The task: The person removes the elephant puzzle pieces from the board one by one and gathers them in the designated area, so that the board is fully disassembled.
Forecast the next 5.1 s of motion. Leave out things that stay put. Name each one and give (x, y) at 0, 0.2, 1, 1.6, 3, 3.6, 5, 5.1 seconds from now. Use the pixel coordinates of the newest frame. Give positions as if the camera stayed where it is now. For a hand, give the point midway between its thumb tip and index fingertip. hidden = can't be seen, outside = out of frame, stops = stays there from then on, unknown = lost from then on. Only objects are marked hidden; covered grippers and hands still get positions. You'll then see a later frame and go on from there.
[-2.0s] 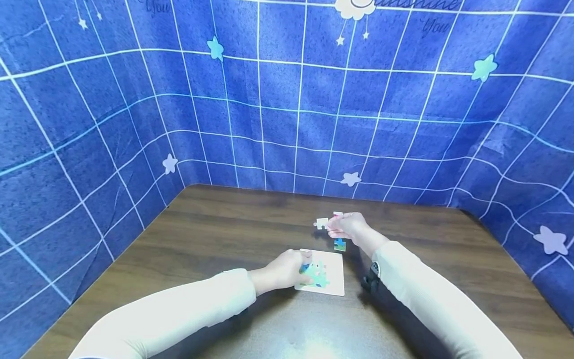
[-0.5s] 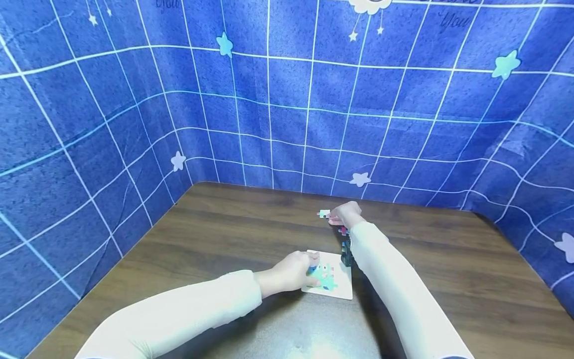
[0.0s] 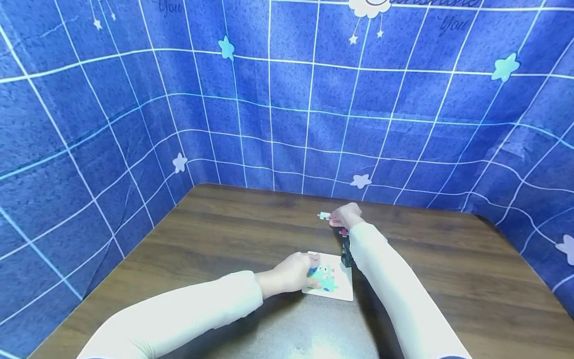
right hand: (327, 216) (327, 216) (329, 215) (330, 209) (327, 253) (327, 273) (325, 267) (325, 263)

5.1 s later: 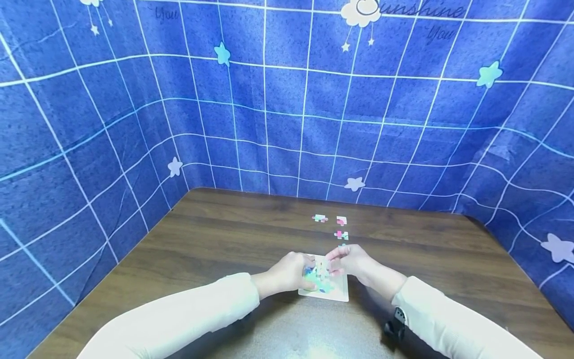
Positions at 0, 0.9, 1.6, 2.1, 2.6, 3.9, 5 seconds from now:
teal and white elephant-face puzzle piece: (322, 268) (327, 243) (321, 230) (319, 232) hidden (318, 232) (318, 232)
right hand: (320, 265) (324, 237) (320, 227) (318, 228) unknown

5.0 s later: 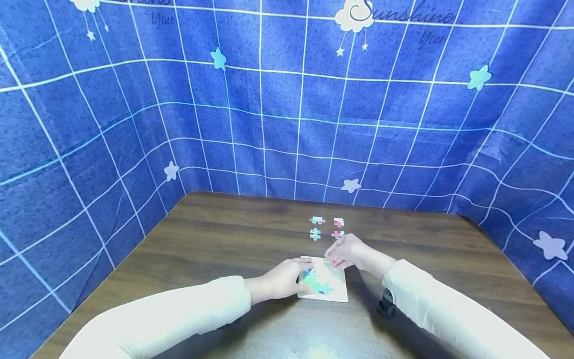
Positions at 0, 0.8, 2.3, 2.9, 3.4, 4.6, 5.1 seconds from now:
teal and green elephant-body puzzle piece: (323, 288) (323, 288) (321, 273) (318, 250) stops
left hand: (308, 277) (299, 269) stops
right hand: (321, 258) (321, 286) (320, 268) (317, 246) (315, 246) (315, 250) (313, 270)

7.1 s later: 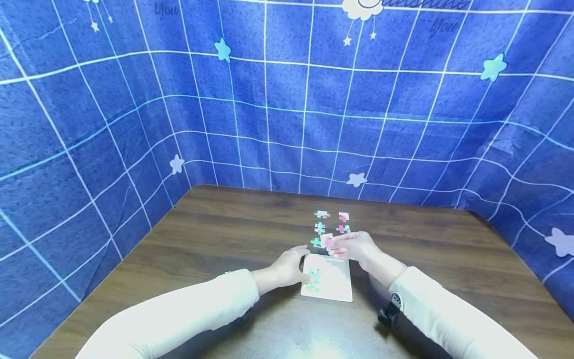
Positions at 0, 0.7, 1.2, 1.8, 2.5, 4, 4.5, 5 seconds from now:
white and pink corner puzzle piece: (326, 240) (346, 224) (360, 212) (362, 216) (365, 218) stops
right hand: (326, 243) (345, 227) (356, 216) (360, 219) (367, 220) (369, 221) (370, 222) (360, 222)

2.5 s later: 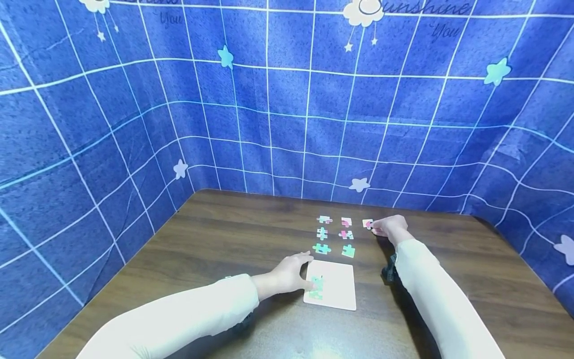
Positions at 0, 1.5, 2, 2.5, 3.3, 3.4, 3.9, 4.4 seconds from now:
right hand: (370, 225) (372, 226) (373, 227) (363, 228) (323, 272) (322, 277) stops

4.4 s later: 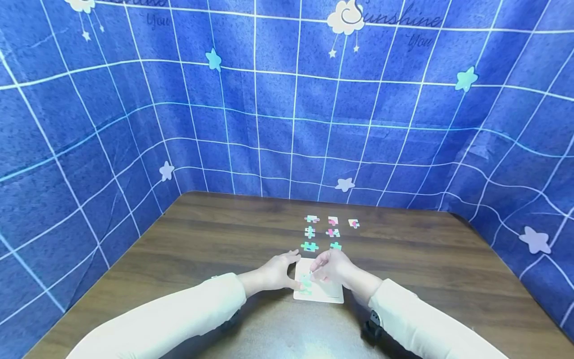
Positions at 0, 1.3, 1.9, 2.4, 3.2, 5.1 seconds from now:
white and teal edge puzzle piece: (307, 278) (316, 260) (333, 244) (343, 237) (356, 234) (355, 235)
right hand: (307, 276) (315, 252) (331, 241) (342, 235) (354, 232) (356, 235)

